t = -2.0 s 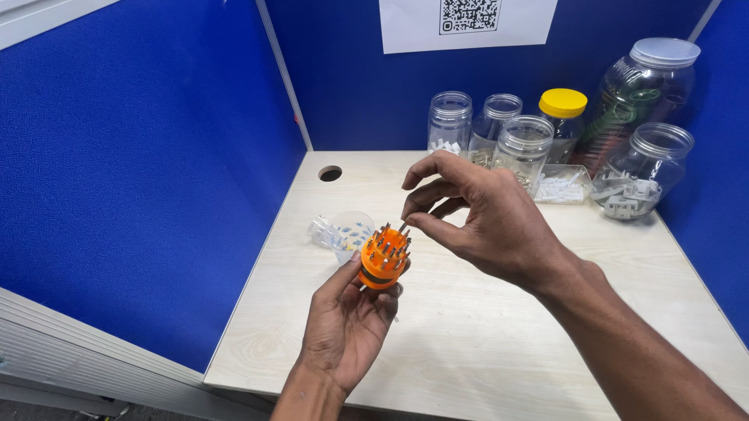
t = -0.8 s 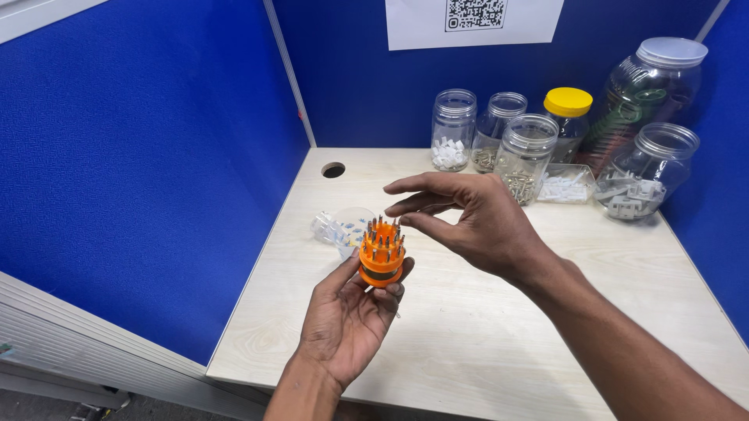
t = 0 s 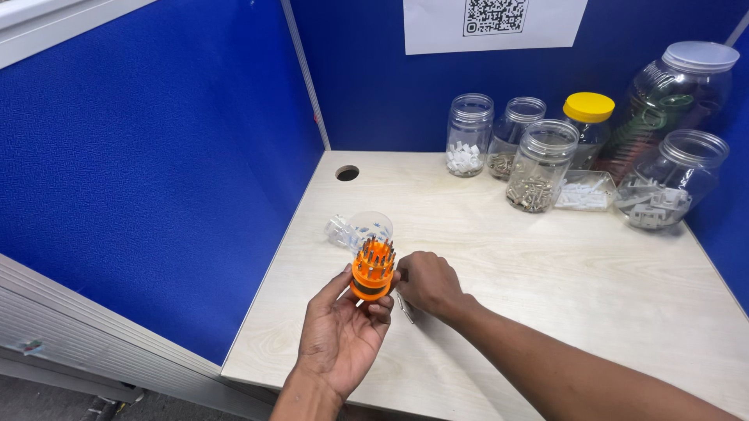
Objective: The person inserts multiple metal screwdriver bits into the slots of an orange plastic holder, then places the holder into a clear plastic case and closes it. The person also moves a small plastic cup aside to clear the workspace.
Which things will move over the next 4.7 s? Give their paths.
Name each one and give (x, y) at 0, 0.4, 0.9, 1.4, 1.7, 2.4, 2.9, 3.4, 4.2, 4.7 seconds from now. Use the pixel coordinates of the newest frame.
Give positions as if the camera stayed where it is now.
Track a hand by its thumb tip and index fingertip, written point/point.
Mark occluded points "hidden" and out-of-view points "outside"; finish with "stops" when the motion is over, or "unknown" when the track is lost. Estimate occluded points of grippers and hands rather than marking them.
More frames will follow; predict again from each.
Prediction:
orange screwdriver bit holder: (372, 271) (375, 271) (378, 265) (377, 261) (381, 264) (402, 260) (411, 259) (416, 256) stops
metal screwdriver bit: hidden hidden hidden (413, 265) (428, 215) (432, 204) (428, 221) stops
left hand: (350, 264)/(386, 268) (351, 264)/(384, 268) (356, 258)/(385, 265) (353, 255)/(384, 262) (356, 257)/(390, 261) (377, 252)/(407, 261) (385, 250)/(415, 262) (392, 247)/(420, 258) (391, 249)/(413, 259) (392, 249)/(412, 256)
right hand: (397, 283)/(404, 284) (401, 276)/(406, 281) (417, 286)/(414, 284) (415, 259)/(414, 259) (437, 209)/(429, 216) (446, 192)/(443, 184) (437, 216)/(437, 210) (438, 220)/(433, 214) (437, 217)/(433, 214) (438, 215)/(433, 200)

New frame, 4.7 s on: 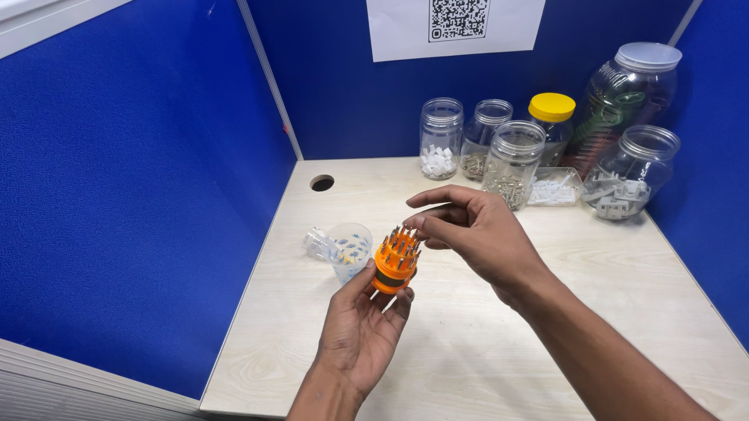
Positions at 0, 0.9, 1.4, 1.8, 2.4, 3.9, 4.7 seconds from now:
orange screwdriver bit holder: (394, 262) (413, 260) (414, 259) (410, 261) (401, 260) (413, 267) (409, 241)
metal screwdriver bit: (405, 229) (426, 227) (420, 230) (418, 229) hidden hidden hidden
left hand: (374, 261)/(394, 265) (394, 269)/(401, 265) (395, 266)/(405, 260) (391, 269)/(403, 264) (386, 270)/(401, 260) (396, 278)/(405, 266) (392, 247)/(409, 247)
right hand: (417, 223)/(411, 208) (432, 214)/(420, 212) (426, 226)/(420, 219) (424, 226)/(418, 220) (412, 245)/(406, 212) (425, 160)/(406, 167) (412, 229)/(409, 203)

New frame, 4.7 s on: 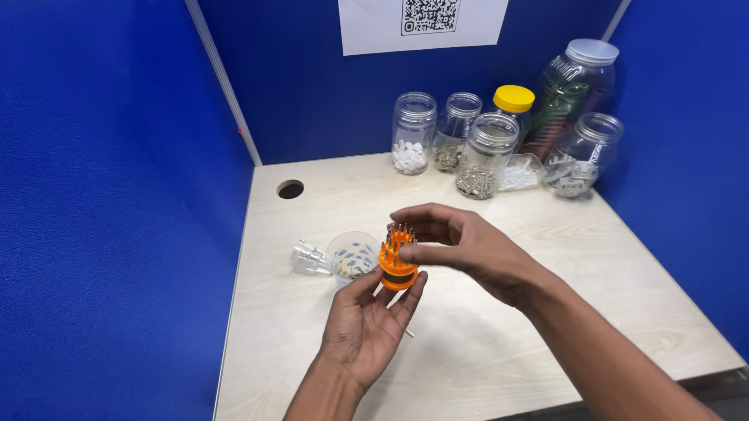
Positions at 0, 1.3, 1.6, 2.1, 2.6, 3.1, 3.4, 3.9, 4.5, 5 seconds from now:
orange screwdriver bit holder: (398, 261) (425, 263) (430, 262) (415, 261) (399, 263) (398, 270) stops
left hand: (380, 267)/(395, 265) (444, 286)/(430, 250) (449, 285)/(432, 252) (434, 280)/(415, 251) (416, 284)/(401, 248) (413, 292)/(397, 256) (419, 291)/(402, 252) stops
right hand: (404, 251)/(397, 221) (423, 264)/(424, 239) (443, 242)/(437, 233) (429, 240)/(425, 228) (423, 241)/(413, 229) (420, 223)/(415, 220) (407, 227)/(410, 221) (417, 227)/(414, 227) (410, 225)/(411, 226) (406, 228)/(410, 225)

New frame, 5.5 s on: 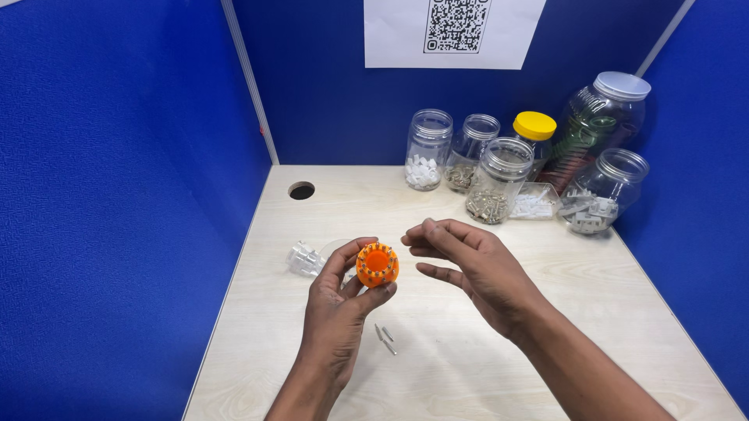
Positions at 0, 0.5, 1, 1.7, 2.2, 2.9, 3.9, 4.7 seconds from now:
orange screwdriver bit holder: (377, 264) (376, 265) (345, 282) (363, 276) (361, 275) (368, 269) (351, 258) (339, 275)
metal screwdriver bit: (387, 334) (387, 334) (387, 334) (392, 318) (408, 285) (391, 260) hidden hidden
left hand: (396, 289)/(377, 244) (395, 283)/(371, 249) (364, 298)/(336, 266) (381, 294)/(359, 261) (381, 291)/(357, 261) (390, 282)/(363, 258) (370, 266)/(346, 249) (358, 290)/(331, 266)
right hand: (431, 224)/(410, 240) (407, 266)/(395, 249) (393, 326)/(396, 320) (402, 319)/(397, 316) (411, 284)/(411, 287) (397, 257)/(389, 244) (385, 253)/(371, 238) (385, 340)/(387, 340)

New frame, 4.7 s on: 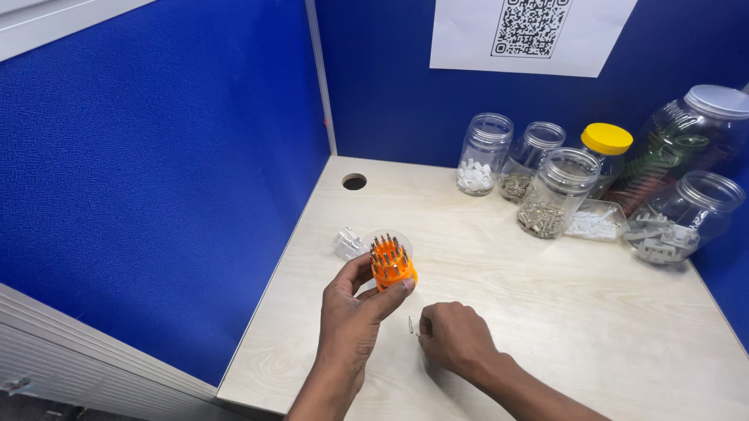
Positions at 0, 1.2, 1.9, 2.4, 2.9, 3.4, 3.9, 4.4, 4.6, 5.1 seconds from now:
orange screwdriver bit holder: (392, 265) (386, 251) (389, 245) (387, 267) (390, 258) (413, 243) (423, 246) (428, 243) (427, 244) (420, 240)
metal screwdriver bit: (411, 325) (411, 325) (411, 325) (411, 325) (428, 286) (457, 229) (462, 222) (470, 224) (469, 226) hidden
left hand: (409, 282)/(386, 256) (408, 264)/(379, 247) (415, 254)/(379, 243) (413, 282)/(376, 261) (420, 269)/(382, 250) (434, 264)/(417, 243) (444, 268)/(419, 238) (450, 266)/(422, 237) (450, 266)/(422, 237) (443, 261)/(413, 235)
right hand: (427, 339)/(429, 340) (411, 240)/(407, 227) (428, 244)/(415, 234) (412, 328)/(425, 324) (431, 288)/(434, 291) (460, 234)/(455, 225) (451, 235)/(447, 222) (456, 234)/(454, 222) (458, 235)/(454, 222) (457, 248)/(443, 231)

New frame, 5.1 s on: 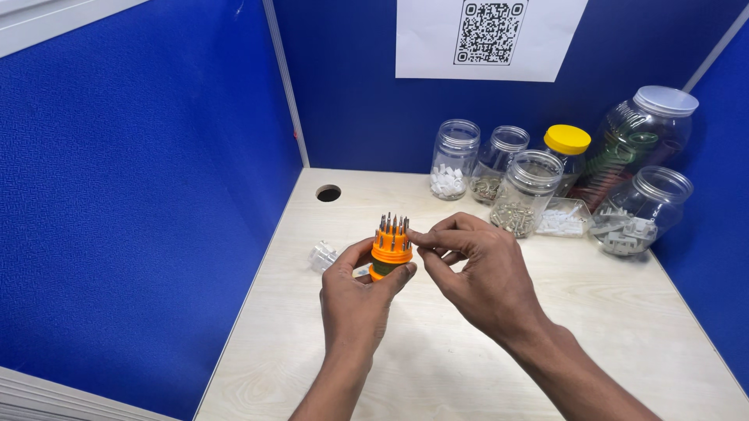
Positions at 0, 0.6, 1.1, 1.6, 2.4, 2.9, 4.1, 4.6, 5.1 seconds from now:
orange screwdriver bit holder: (390, 249) (385, 256) (318, 268) (389, 277) (448, 276) (468, 253) (423, 230) (415, 234) (428, 249)
clear plastic case with yellow loop: (324, 256) (324, 256) (324, 256) (324, 256) (326, 254) (366, 167) (446, 233) (482, 206) (493, 223)
left hand: (414, 268)/(383, 245) (410, 271)/(375, 251) (341, 282)/(304, 258) (404, 296)/(379, 258) (343, 249)/(311, 269) (378, 185)/(360, 174) (450, 257)/(445, 216) (424, 244)/(408, 239) (437, 270)/(403, 230)
right hand: (425, 254)/(411, 239) (424, 250)/(413, 233) (421, 272)/(417, 264) (386, 294)/(389, 259) (446, 276)/(446, 262) (466, 258)/(476, 241) (436, 268)/(439, 237) (486, 230)/(492, 214) (509, 223)/(510, 213)

